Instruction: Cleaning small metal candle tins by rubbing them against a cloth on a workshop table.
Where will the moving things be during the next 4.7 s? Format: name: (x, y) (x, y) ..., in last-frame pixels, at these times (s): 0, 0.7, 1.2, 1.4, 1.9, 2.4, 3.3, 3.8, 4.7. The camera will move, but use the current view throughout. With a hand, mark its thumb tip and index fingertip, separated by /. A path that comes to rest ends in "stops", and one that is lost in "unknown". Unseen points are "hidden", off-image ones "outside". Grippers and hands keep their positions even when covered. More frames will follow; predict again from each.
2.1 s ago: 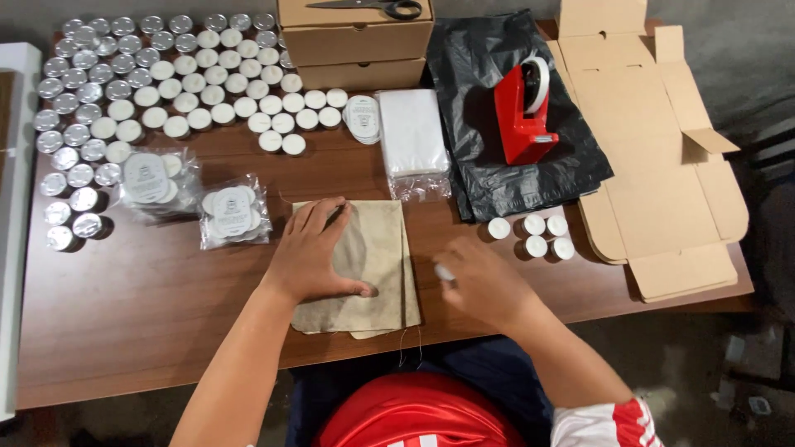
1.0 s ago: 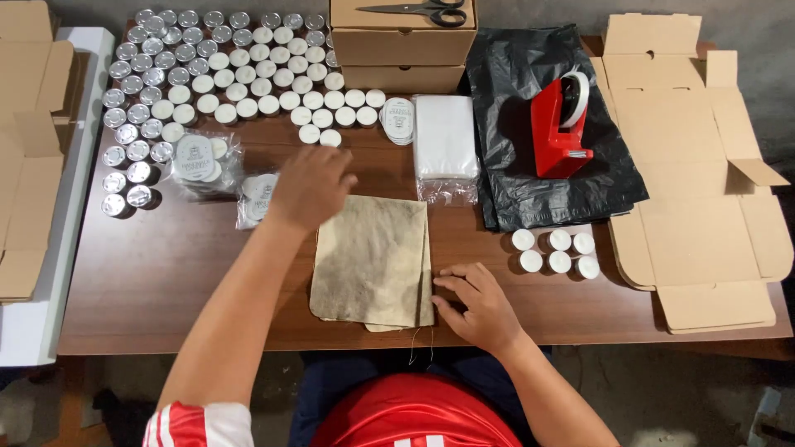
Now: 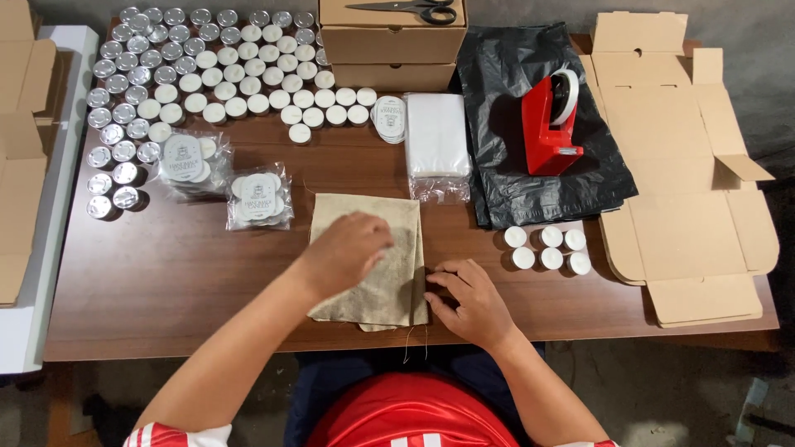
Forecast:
white tealight candle in metal tin: (345, 187) (380, 252) (380, 257) (376, 264) (372, 263) (379, 236) (376, 269) (378, 283) (387, 248)
left hand: (383, 257)/(394, 247) (382, 331)/(373, 302) (373, 296)/(354, 224) (370, 300)/(338, 223) (370, 312)/(339, 221) (370, 313)/(339, 221) (370, 317)/(338, 221) stops
right hand: (428, 292)/(428, 279) (380, 274)/(372, 245) (375, 271)/(371, 248) (369, 277)/(369, 257) (365, 277)/(366, 257) (374, 247)/(374, 229) (374, 279)/(371, 261) (375, 294)/(370, 278) (387, 259)/(380, 239)

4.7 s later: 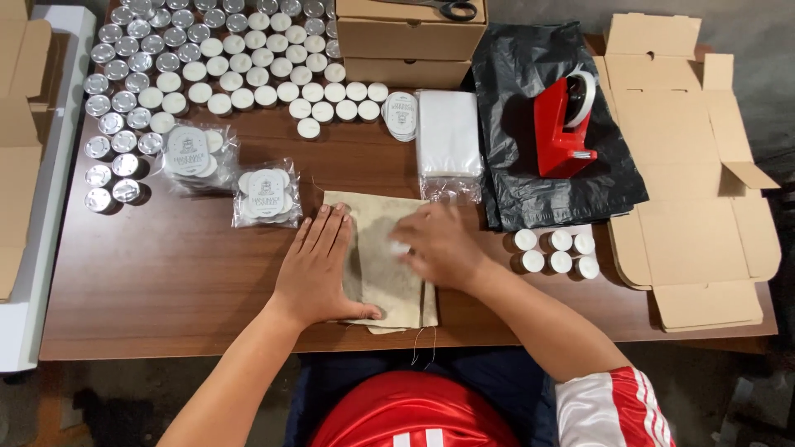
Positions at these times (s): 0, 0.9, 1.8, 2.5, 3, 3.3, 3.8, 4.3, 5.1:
white tealight candle in metal tin: (399, 247) (390, 237) (388, 243) (392, 234) (381, 251) (386, 237) (385, 243) (385, 243) (383, 236)
right hand: (396, 258)/(389, 237) (384, 247)/(384, 229) (379, 255)/(378, 232) (383, 246)/(387, 225) (374, 254)/(378, 247) (390, 229)/(388, 225) (380, 254)/(382, 231) (382, 253)/(385, 238) (384, 248)/(391, 241)

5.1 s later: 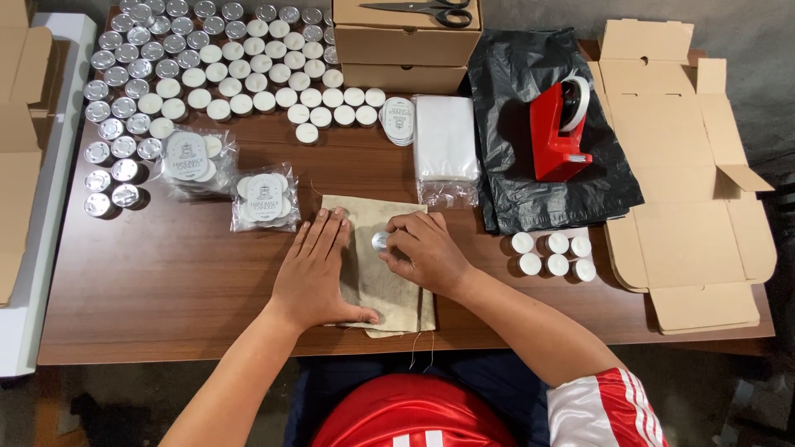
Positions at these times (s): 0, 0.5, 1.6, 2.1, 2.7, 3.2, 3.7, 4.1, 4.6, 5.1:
white tealight candle in metal tin: (381, 241) (387, 256) (376, 274) (387, 255) (393, 239) (373, 295) (383, 257) (391, 242) (372, 294) (384, 262)
right hand: (383, 253)/(389, 246) (388, 243)/(387, 239) (370, 286)/(363, 264) (379, 267)/(376, 246) (391, 249)/(388, 232) (370, 307)/(360, 290) (378, 268)/(374, 243) (385, 252)/(385, 232) (365, 306)/(355, 288) (377, 272)/(373, 251)

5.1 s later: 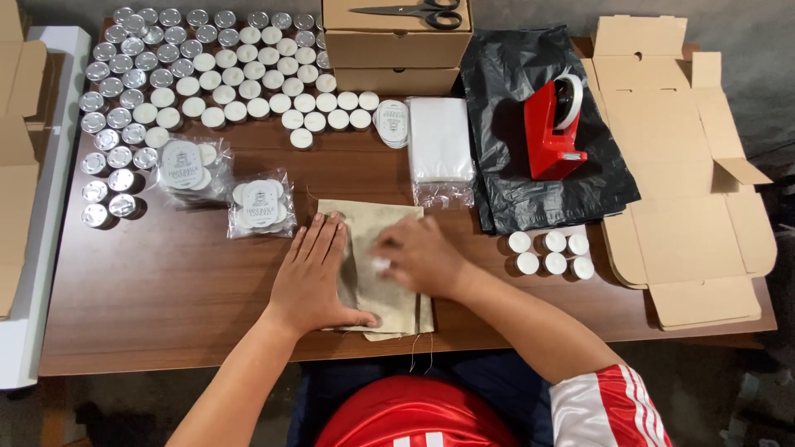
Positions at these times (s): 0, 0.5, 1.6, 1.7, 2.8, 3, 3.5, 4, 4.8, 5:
white tealight candle in metal tin: (381, 264) (380, 271) (367, 300) (366, 302) (376, 291) (389, 243) (367, 292) (386, 241) (385, 249) (375, 279)
right hand: (374, 275)/(370, 254) (374, 284)/(374, 264) (372, 290)/(364, 275) (370, 301)/(358, 286) (365, 302)/(372, 292) (387, 258)/(391, 248) (366, 310)/(371, 299) (383, 249)/(382, 229) (375, 263)/(377, 238) (371, 292)/(373, 267)

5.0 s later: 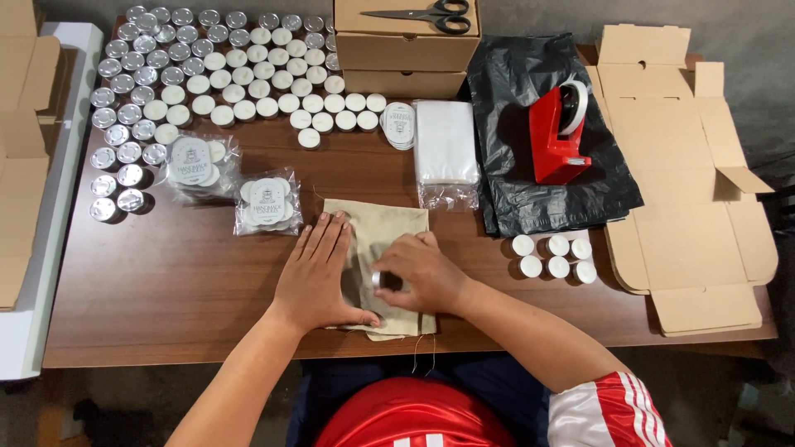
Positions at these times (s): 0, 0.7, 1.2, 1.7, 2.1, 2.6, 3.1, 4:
white tealight candle in metal tin: (379, 279) (381, 278) (384, 249) (384, 254) (374, 288) (384, 267) (379, 252) (381, 256)
right hand: (375, 293)/(377, 268) (377, 289)/(381, 267) (380, 259)/(384, 237) (383, 248)/(377, 243) (368, 302)/(370, 277) (379, 259)/(379, 257) (372, 264)/(378, 240) (375, 256)/(371, 241)

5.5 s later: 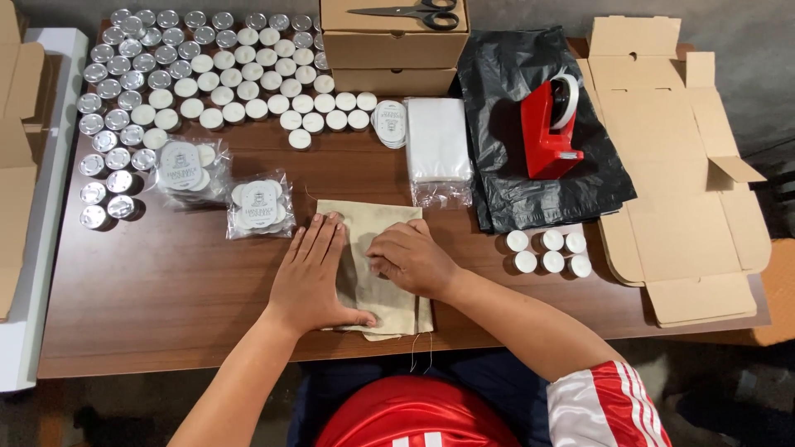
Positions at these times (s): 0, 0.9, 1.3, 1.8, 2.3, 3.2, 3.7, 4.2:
white tealight candle in metal tin: (375, 267) (372, 258) (373, 261) (374, 261) (369, 275) (377, 259) (367, 284) (374, 257)
right hand: (368, 261)/(370, 254) (364, 272)/(371, 245) (367, 255)/(365, 245) (366, 267)/(365, 250) (361, 288)/(368, 268) (371, 255)/(373, 246) (361, 295)/(368, 276) (365, 271)/(373, 247)

